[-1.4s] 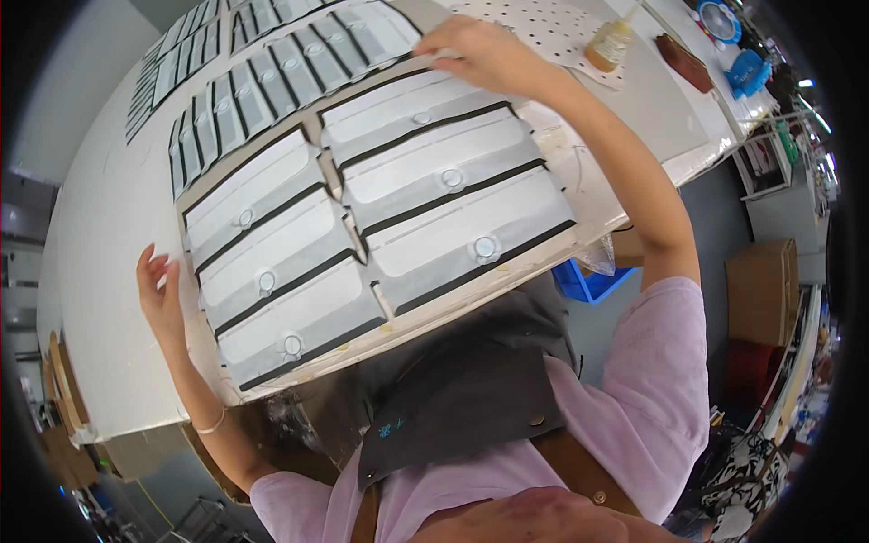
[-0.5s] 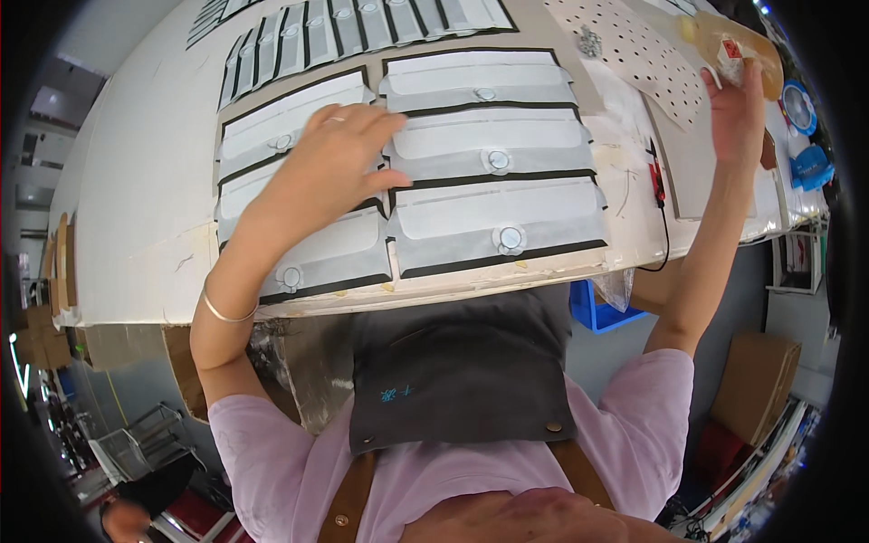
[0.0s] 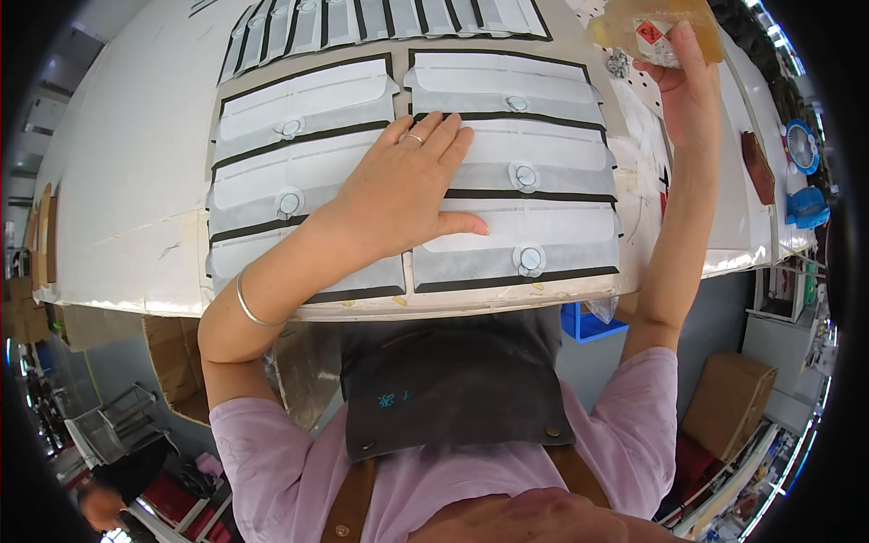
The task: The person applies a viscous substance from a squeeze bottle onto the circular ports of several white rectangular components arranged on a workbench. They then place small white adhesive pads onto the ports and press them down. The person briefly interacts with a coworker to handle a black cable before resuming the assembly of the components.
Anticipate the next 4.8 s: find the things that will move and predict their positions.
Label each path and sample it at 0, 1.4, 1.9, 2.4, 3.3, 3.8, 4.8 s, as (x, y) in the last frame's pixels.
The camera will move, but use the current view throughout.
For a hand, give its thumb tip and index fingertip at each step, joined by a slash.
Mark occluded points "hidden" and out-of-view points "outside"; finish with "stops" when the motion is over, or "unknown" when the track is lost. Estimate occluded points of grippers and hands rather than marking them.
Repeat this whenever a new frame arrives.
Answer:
squeeze bottle of amber glue: (656, 30) (669, 44) (680, 34) (677, 31) (683, 38) (669, 36) (661, 38)
right hand: (685, 31)/(663, 7) (665, 54)/(662, 32) (683, 36)/(671, 19) (687, 34)/(671, 12) (689, 41)/(677, 16) (657, 40)/(657, 23) (656, 45)/(655, 23)

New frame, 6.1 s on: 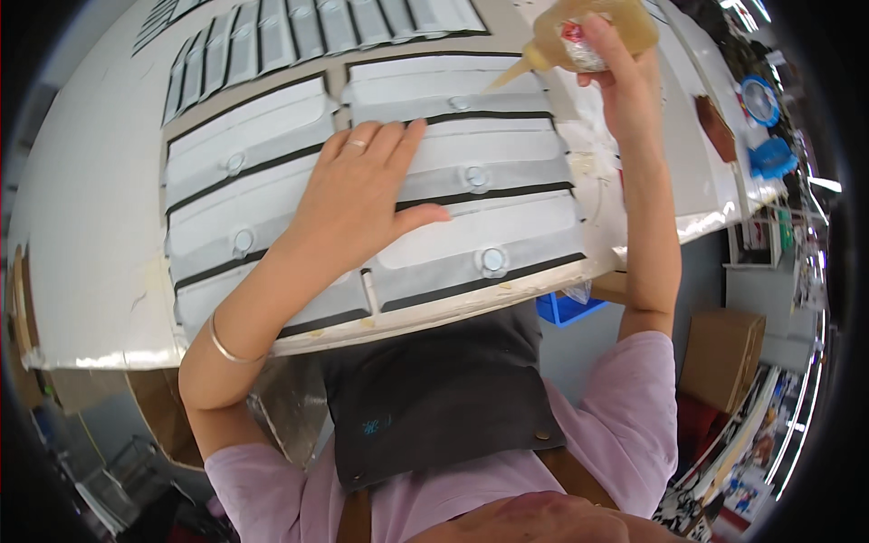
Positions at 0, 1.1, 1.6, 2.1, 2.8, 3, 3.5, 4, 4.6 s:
squeeze bottle of amber glue: (592, 30) (540, 31) (536, 39) (535, 46) (605, 94) (573, 94) (580, 105) (576, 130) (615, 180)
right hand: (593, 12)/(588, 3) (527, 35)/(529, 6) (522, 44)/(528, 13) (516, 58)/(528, 13) (631, 105)/(611, 71) (579, 106)/(567, 80) (586, 127)/(576, 86) (558, 169)/(560, 88) (634, 217)/(610, 125)

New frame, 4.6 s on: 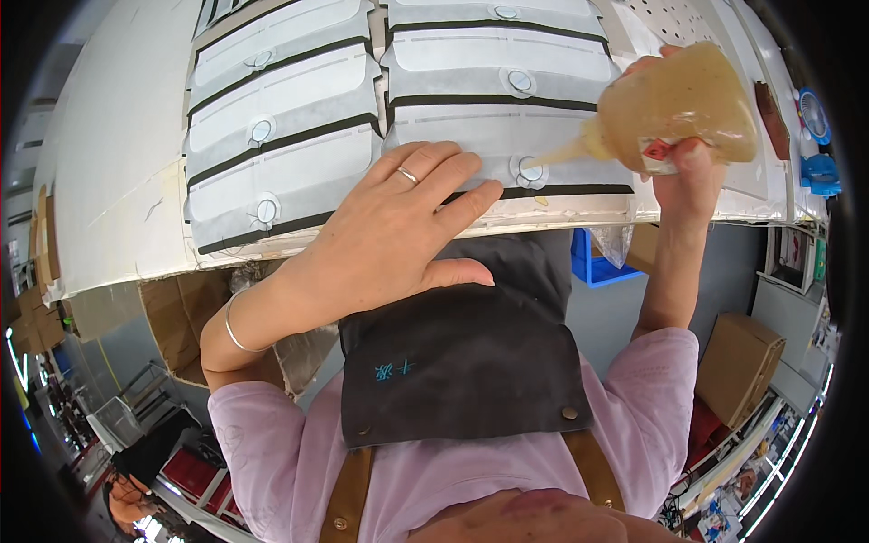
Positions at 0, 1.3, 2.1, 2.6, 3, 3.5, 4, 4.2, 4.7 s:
squeeze bottle of amber glue: (671, 111) (801, 151) (278, 67) (289, 71) (275, 94) outside outside (295, 6) outside
left hand: (477, 281)/(491, 190) (470, 291)/(482, 199) (287, 281)/(251, 230) (289, 283)/(251, 229) (288, 284)/(250, 230) (277, 248)/(240, 186) (285, 231)/(249, 164) (285, 231)/(249, 164) (265, 231)/(233, 156)

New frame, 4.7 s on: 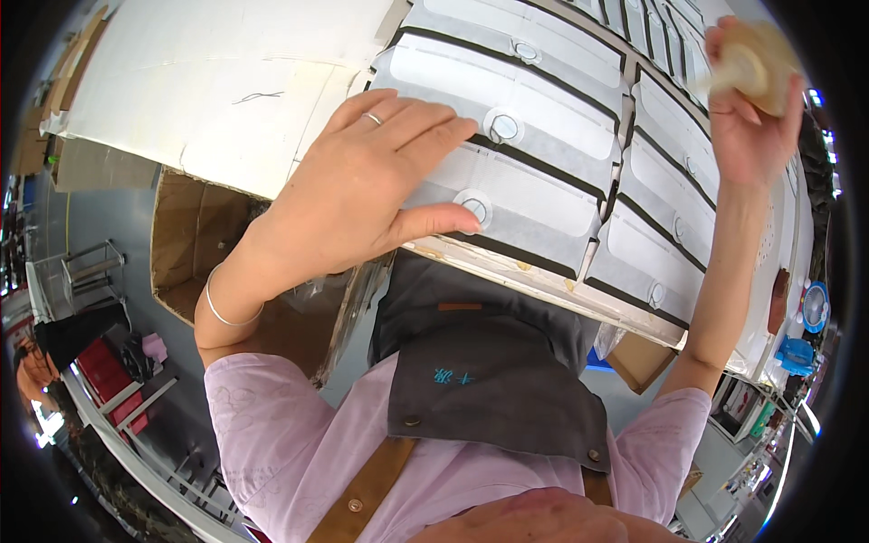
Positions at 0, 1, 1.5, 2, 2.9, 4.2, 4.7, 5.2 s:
squeeze bottle of amber glue: (755, 65) (617, 4) (679, 35) (731, 239) (698, 264) (714, 173) (713, 176) (769, 278)
right hand: (778, 72)/(731, 18) outside (704, 46)/(680, 25) (747, 284)/(742, 184) (696, 299)/(709, 217) (716, 189)/(713, 155) (704, 186)/(707, 156) (785, 359)/(796, 233)

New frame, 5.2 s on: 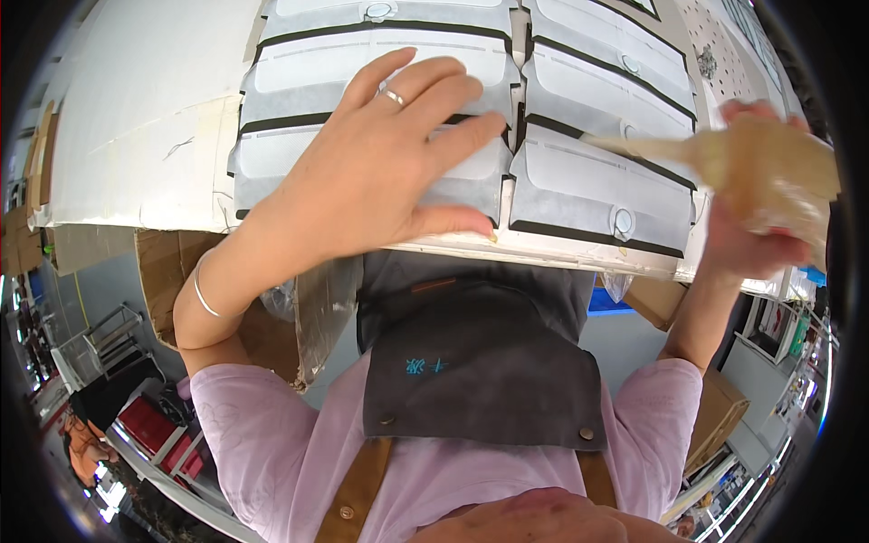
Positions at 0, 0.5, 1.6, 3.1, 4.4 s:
squeeze bottle of amber glue: (766, 179) (680, 195) (757, 91) hidden outside
left hand: (478, 237)/(496, 123) (486, 326)/(517, 235) (515, 317)/(531, 199) (527, 228)/(535, 122) (470, 117)/(481, 33)
right hand: (808, 287)/(786, 113) (664, 293)/(678, 120) (779, 129)/(763, 78) unknown

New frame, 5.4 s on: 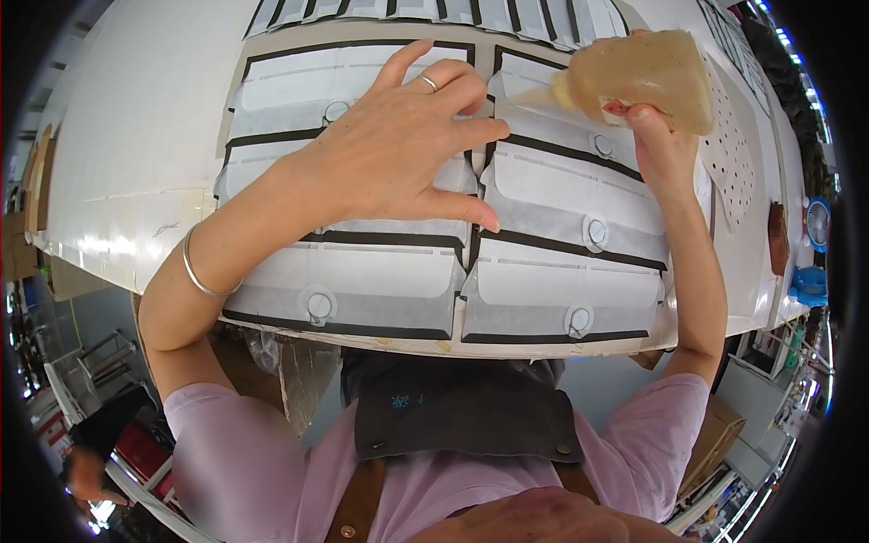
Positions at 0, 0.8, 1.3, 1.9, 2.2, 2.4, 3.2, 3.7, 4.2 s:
squeeze bottle of amber glue: (638, 81) hidden (475, 54) (222, 226) (226, 246) (234, 213) (273, 73) (291, 63) outside
left hand: (483, 226)/(492, 131) (321, 278)/(292, 159) (270, 360)/(227, 305) (307, 359)/(261, 291) (315, 360)/(266, 290) (318, 362)/(267, 290) (337, 330)/(286, 246) (345, 321)/(281, 267) (337, 321)/(273, 267)

